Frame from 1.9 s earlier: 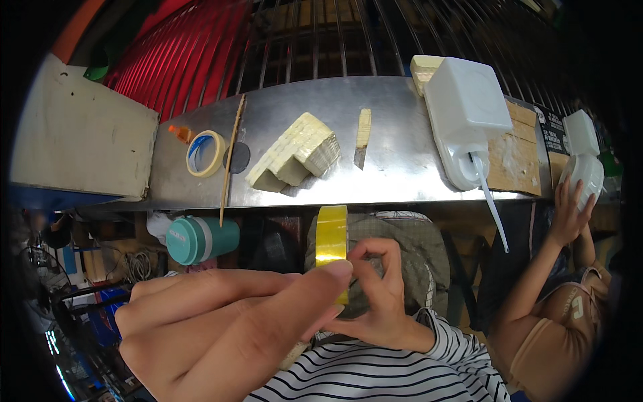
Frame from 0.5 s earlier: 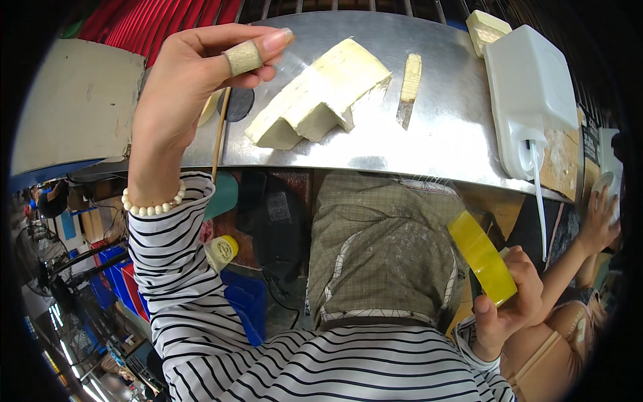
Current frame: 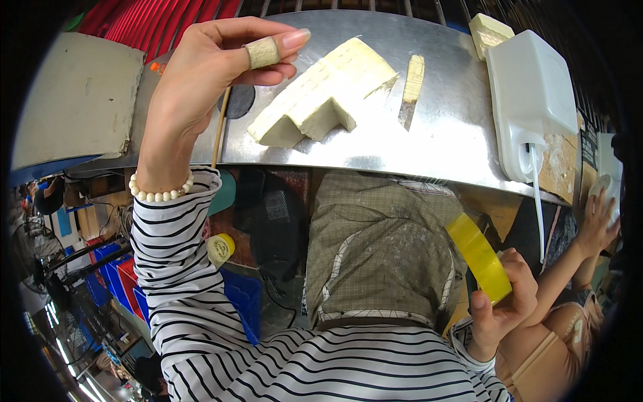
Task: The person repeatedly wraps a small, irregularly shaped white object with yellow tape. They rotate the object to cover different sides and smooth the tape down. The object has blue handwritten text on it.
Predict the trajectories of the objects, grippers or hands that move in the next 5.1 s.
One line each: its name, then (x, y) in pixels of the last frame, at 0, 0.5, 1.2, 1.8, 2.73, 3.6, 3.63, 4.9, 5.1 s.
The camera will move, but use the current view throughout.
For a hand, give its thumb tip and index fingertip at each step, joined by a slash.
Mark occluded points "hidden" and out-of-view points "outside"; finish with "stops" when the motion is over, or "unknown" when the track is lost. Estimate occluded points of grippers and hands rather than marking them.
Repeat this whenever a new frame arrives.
stepped cream block with blue handwriting: (323, 93) (323, 93) (323, 93) (324, 96) (336, 96) (339, 109) (338, 107) (318, 103) (315, 104)
yellow transparent tape roll: (478, 258) (475, 259) (474, 260) (469, 255) (465, 262) (456, 263) (456, 263) (469, 274) (469, 274)
left hand: (296, 42)/(295, 39) (295, 43)/(297, 41) (298, 47)/(299, 43) (297, 63)/(315, 65) (342, 138)/(310, 59) (319, 142)/(296, 86) (316, 139)/(294, 88) (166, 170)/(198, 95) (159, 170)/(188, 99)
right hand: (464, 295)/(490, 272) (459, 294)/(485, 275) (459, 292)/(484, 275) (455, 280)/(478, 269) (447, 289)/(471, 275) (439, 286)/(462, 274) (439, 285)/(462, 273) (445, 335)/(484, 300) (445, 336)/(483, 298)

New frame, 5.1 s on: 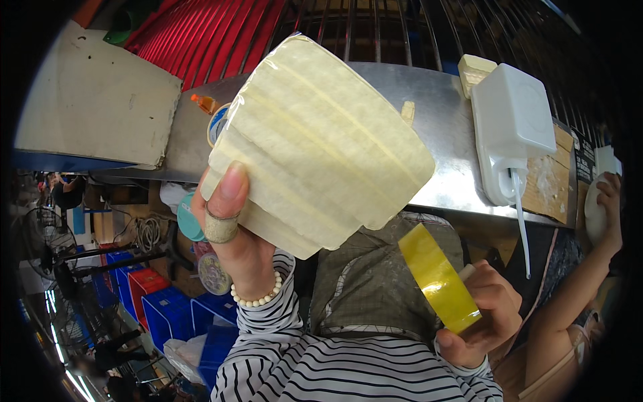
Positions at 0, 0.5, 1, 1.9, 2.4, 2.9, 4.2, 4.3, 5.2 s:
stepped cream block with blue handwriting: (316, 146) (317, 148) (318, 148) (435, 238) (478, 286) (498, 291) (451, 244) (459, 239) (398, 184)
yellow transparent tape roll: (440, 278) (436, 276) (433, 275) (448, 331) (459, 346) (468, 357) (451, 324) (455, 323) (442, 286)
left hand: (210, 179)/(229, 133) (208, 183)/(228, 143) (207, 187)/(223, 139) (367, 294)/(355, 172) (421, 332)/(509, 209) outside/(503, 214) (385, 385)/(423, 347) (379, 391)/(418, 368) (332, 225)/(363, 213)
right hand: (420, 333)/(455, 300) (418, 328)/(451, 296) (417, 324)/(448, 294) (527, 313)/(533, 145) (497, 306)/(546, 168) (524, 289)/(532, 164) (496, 233)/(500, 163) (505, 228)/(507, 159) (403, 353)/(471, 241)

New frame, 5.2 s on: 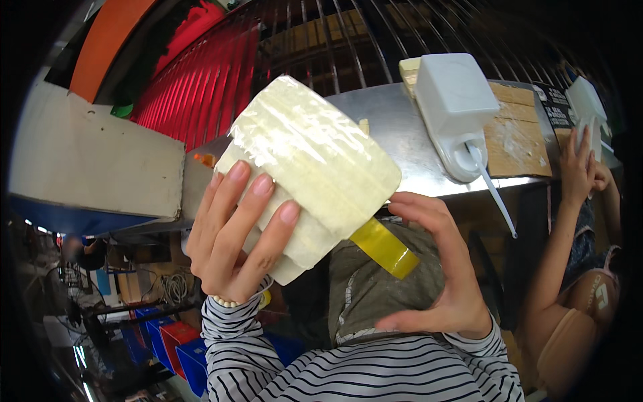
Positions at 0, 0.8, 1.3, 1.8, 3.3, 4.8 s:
stepped cream block with blue handwriting: (306, 176) (269, 188) (283, 184) (303, 186) (346, 221) (222, 155)
yellow transparent tape roll: (384, 248) (416, 276) (419, 276) (391, 243) (400, 262) (413, 207)
left hand: (288, 218)/(293, 200) (256, 216)/(218, 192) (273, 213)/(234, 194) (284, 232)/(248, 195) (334, 260)/(309, 207) (205, 175)/(190, 162)
right hand: (375, 319)/(399, 206) (380, 335)/(415, 301) (386, 336)/(423, 295) (364, 288)/(386, 266) (395, 299)/(416, 51) (372, 304)/(405, 263)

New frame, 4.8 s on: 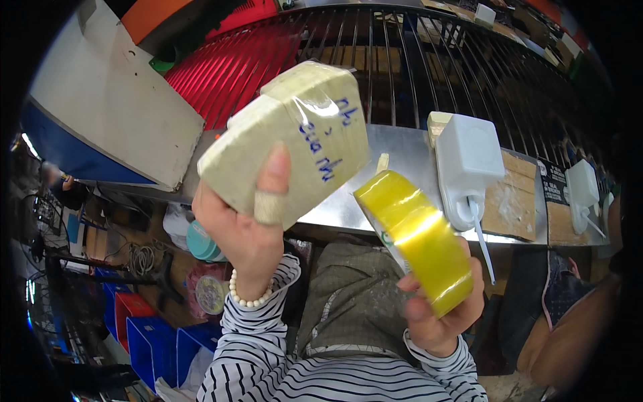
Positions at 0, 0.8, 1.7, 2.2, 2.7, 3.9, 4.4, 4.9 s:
stepped cream block with blue handwriting: (289, 141) (321, 176) (318, 175) (348, 179) (360, 203) (315, 168) (324, 155) (327, 156)
yellow transparent tape roll: (414, 239) (400, 286) (392, 287) (366, 252) (380, 280) (334, 209) stops
small knife with tape-wrapped handle: (383, 163) hidden hidden hidden hidden (372, 177) (398, 170) (388, 173)
left hand: (272, 152)/(251, 135) (287, 159)/(273, 146) (278, 164)/(267, 148) (337, 201)/(280, 134) (343, 211)/(307, 153) (291, 158)/(287, 158) (314, 166)/(292, 152) (328, 173)/(308, 158)
right hand: (383, 305)/(416, 275) (378, 313)/(403, 295) (374, 305)/(396, 293) (435, 248)/(466, 161) (365, 253)/(417, 121) (375, 186)/(387, 160) (381, 168)/(383, 163) (365, 171)/(369, 167)

